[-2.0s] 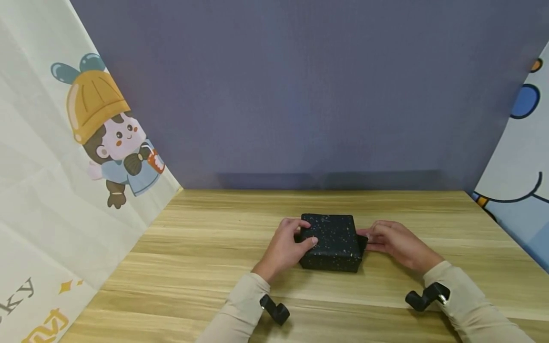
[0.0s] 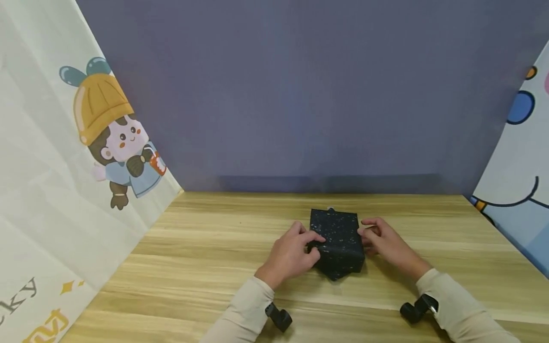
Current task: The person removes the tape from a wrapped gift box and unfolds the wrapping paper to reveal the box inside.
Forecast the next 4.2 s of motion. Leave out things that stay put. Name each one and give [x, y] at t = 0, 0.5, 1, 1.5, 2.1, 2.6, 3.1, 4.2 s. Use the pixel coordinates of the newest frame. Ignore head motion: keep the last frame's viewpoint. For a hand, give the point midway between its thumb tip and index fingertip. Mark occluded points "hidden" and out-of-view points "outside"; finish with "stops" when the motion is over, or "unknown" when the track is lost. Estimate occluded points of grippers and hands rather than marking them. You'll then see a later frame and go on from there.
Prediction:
left hand: [323, 247] [326, 246] [328, 235] [324, 232] [322, 230] stops
right hand: [364, 227] [353, 228] [352, 231] [351, 231] [352, 232] [352, 231] [347, 232] [346, 232]

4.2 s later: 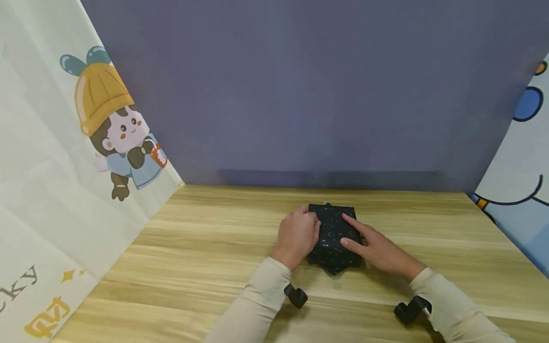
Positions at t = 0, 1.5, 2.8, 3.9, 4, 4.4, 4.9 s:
piece of clear tape: hidden hidden [305, 225] [302, 233] [301, 236] hidden hidden
left hand: [320, 223] [317, 222] [308, 224] [302, 232] [304, 234] [301, 227] [312, 217]

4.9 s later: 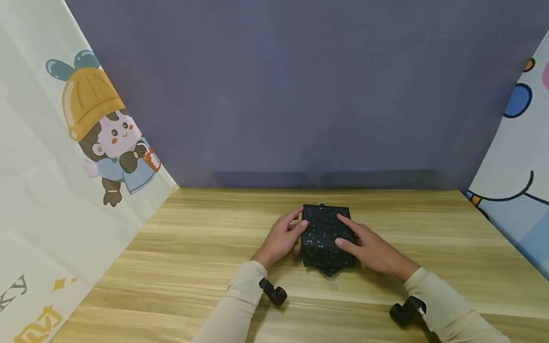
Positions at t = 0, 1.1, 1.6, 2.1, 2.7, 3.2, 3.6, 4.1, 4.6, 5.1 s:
black speckled wrapping paper: [328, 236] [334, 236] [333, 237] [331, 238] [338, 237] [344, 237] [349, 233] [357, 233] [359, 236] [361, 241]
right hand: [340, 228] [359, 222] [350, 232] [340, 235] [357, 229] [380, 228] [379, 230] [386, 239] [384, 239] [381, 253]

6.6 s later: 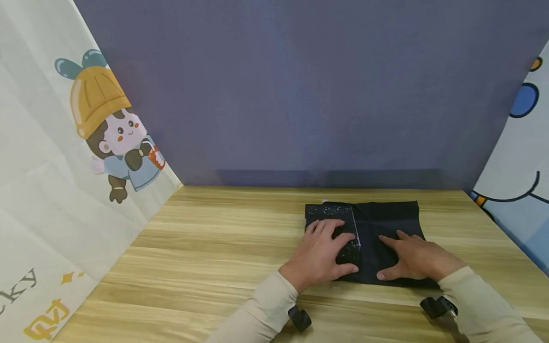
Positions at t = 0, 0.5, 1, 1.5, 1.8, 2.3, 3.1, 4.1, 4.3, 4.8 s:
black speckled wrapping paper: [365, 241] [366, 241] [367, 242] [366, 242] [363, 242] [357, 245] [337, 249] [335, 258] stops
left hand: [360, 255] [364, 249] [343, 230] [320, 217] [298, 210] [272, 217] [262, 240] [274, 244] stops

